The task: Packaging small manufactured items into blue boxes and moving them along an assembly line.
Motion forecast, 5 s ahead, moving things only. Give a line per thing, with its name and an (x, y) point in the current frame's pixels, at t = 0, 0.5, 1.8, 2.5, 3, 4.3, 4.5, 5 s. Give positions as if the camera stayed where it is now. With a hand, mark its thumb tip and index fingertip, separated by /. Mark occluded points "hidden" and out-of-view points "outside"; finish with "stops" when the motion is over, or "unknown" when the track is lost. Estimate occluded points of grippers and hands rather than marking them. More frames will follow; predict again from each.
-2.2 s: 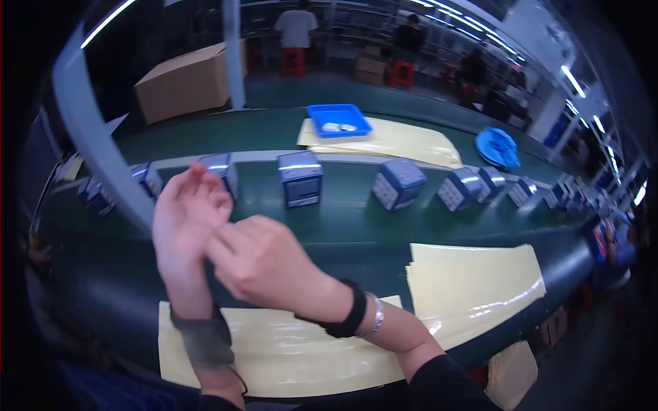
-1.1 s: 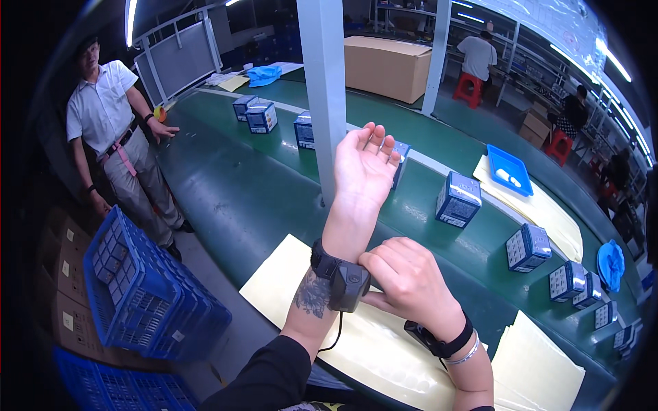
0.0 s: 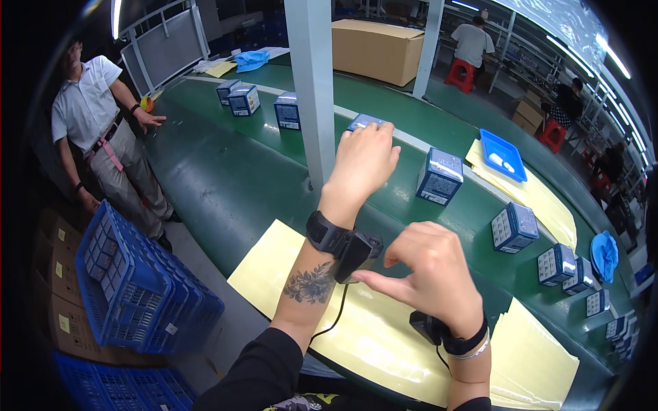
left hand: (393, 148)/(385, 132) (391, 146)/(381, 127) (390, 143)/(379, 129) (404, 143)/(394, 122) (409, 143)/(399, 119) (403, 125)/(413, 122) (399, 119)/(405, 117) (389, 104)/(391, 101)
right hand: (364, 274)/(401, 267) (374, 242)/(392, 267) (377, 252)/(379, 239) (349, 288)/(380, 269) (352, 297)/(378, 274) (376, 238)/(387, 230) (371, 244)/(384, 234) (354, 267)/(369, 248)

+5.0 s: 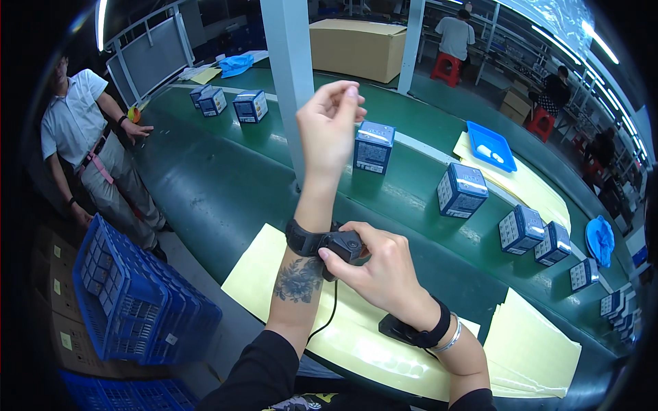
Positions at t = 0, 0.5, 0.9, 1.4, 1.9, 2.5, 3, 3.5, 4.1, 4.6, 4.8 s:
yellow sticker backing sheet: (347, 323) (347, 323) (347, 323) (347, 323) (347, 323) (367, 317) (366, 327) (371, 319) (380, 322) stops
left hand: (352, 89)/(355, 87) (329, 84)/(332, 79) (301, 79)/(322, 63) (495, 379)/(508, 333) (479, 393)/(499, 359) (412, 380)/(426, 363) (415, 382)/(427, 373) (420, 382)/(425, 378) (453, 208)/(450, 199) (444, 183)/(442, 175) (440, 173)/(440, 160)
right hand: (326, 252)/(342, 233) (321, 263)/(340, 238) (359, 294)/(409, 216) (617, 239)/(647, 220) (470, 278)/(480, 234) (422, 384)/(433, 363) (421, 387)/(430, 372) (427, 390)/(438, 367) (469, 193)/(469, 168) (453, 188)/(454, 173) (449, 184)/(451, 170)

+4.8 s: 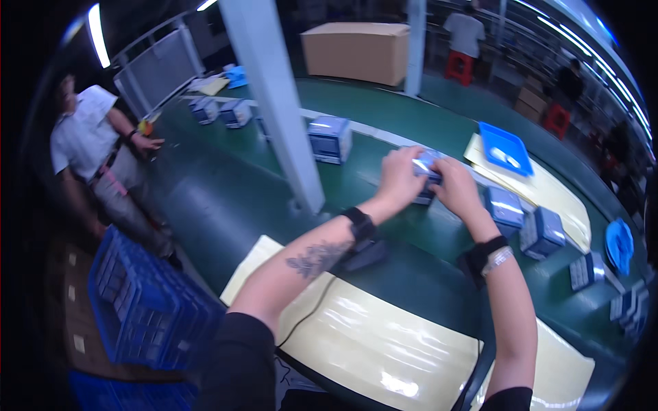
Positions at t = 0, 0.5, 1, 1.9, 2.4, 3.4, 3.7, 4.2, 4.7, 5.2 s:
yellow sticker backing sheet: (350, 331) (350, 331) (350, 331) (364, 341) (378, 327) (394, 346) (394, 346) (389, 341) (414, 340) (420, 345)
left hand: (425, 175)/(424, 161) (423, 177)/(423, 167) (352, 359)/(369, 336) (382, 395)/(390, 389) (382, 394)/(385, 390) (492, 210)/(494, 203) (477, 208)/(490, 194) (388, 405)/(410, 381) (404, 400)/(418, 377) (424, 392)/(435, 379)
right hand: (438, 187)/(439, 171) (437, 185)/(435, 166) (428, 350)/(428, 319) (394, 401)/(401, 384) (398, 406)/(407, 376) (496, 224)/(501, 199) (491, 218)/(496, 193) (448, 379)/(454, 351) (447, 397)/(457, 364) (436, 397)/(444, 375)

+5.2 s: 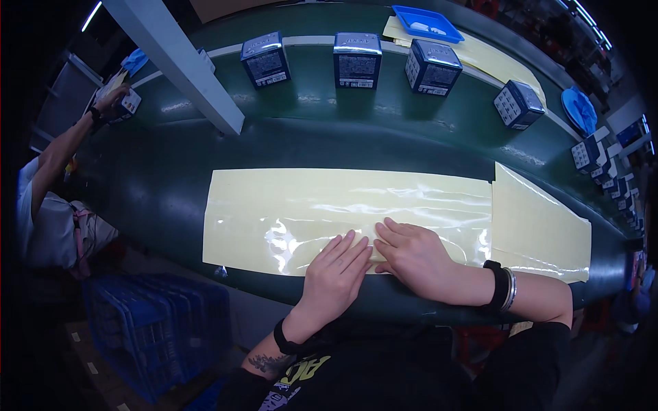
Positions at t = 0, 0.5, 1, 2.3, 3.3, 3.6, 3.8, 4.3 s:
yellow sticker backing sheet: (352, 221) (355, 221) (375, 223) (375, 223) (387, 220) (390, 224) (391, 226) (398, 226)
left hand: (365, 265)/(369, 247) (369, 271)/(374, 265) (420, 175)/(417, 167) (418, 109)/(427, 86) (379, 274)/(385, 261) (379, 278)/(387, 268) (382, 279)/(387, 273) (390, 278)/(395, 274)
right hand: (382, 268)/(380, 241) (387, 269)/(385, 242) (440, 84)/(436, 48) (444, 89)/(439, 58) (404, 266)/(399, 243) (406, 272)/(402, 247) (406, 274)/(402, 247) (410, 276)/(407, 246)

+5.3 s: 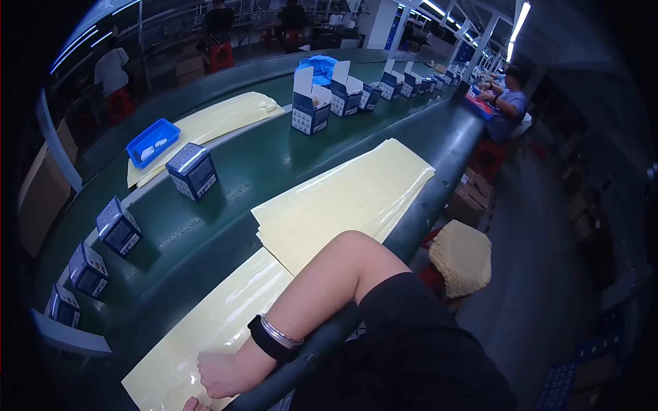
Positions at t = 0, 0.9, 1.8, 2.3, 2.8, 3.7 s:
yellow sticker backing sheet: (211, 337) (232, 335) stops
left hand: (211, 406)/(204, 401) (210, 381)/(202, 375) (200, 176)/(199, 171) (199, 174)/(196, 164) (226, 241)/(217, 227) (225, 293)/(228, 286)
right hand: (231, 393)/(226, 382) (213, 189)/(185, 155) (206, 187)/(191, 155) (206, 188)/(191, 154) (214, 178)/(213, 140) (286, 219)/(280, 216)

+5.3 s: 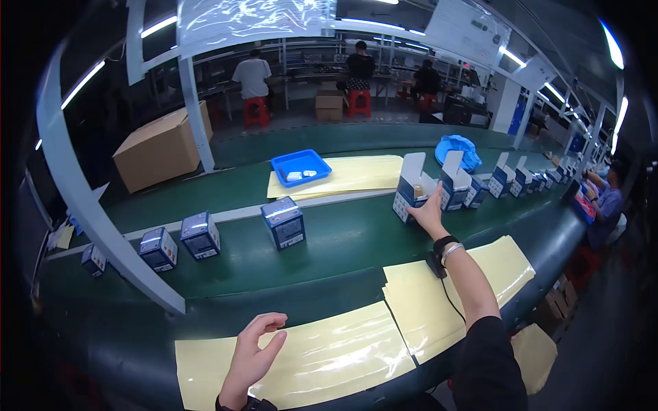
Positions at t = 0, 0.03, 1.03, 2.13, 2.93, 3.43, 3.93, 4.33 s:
small blue product box: (413, 200) (412, 201) (311, 389) (310, 385) (311, 383) (305, 390) (311, 395) (314, 393)
left hand: (280, 335)/(282, 322) (276, 335)/(277, 321) outside/(271, 386) outside/(266, 378) (308, 399)/(268, 375) (301, 403)/(263, 376) outside/(297, 393) (302, 410)/(275, 383)
right hand: (404, 209)/(437, 178) (402, 207)/(436, 177) (344, 404)/(336, 403) (336, 404)/(318, 385) (323, 368)/(305, 334) (312, 387)/(274, 357) (343, 397)/(305, 391) (334, 403)/(295, 388)

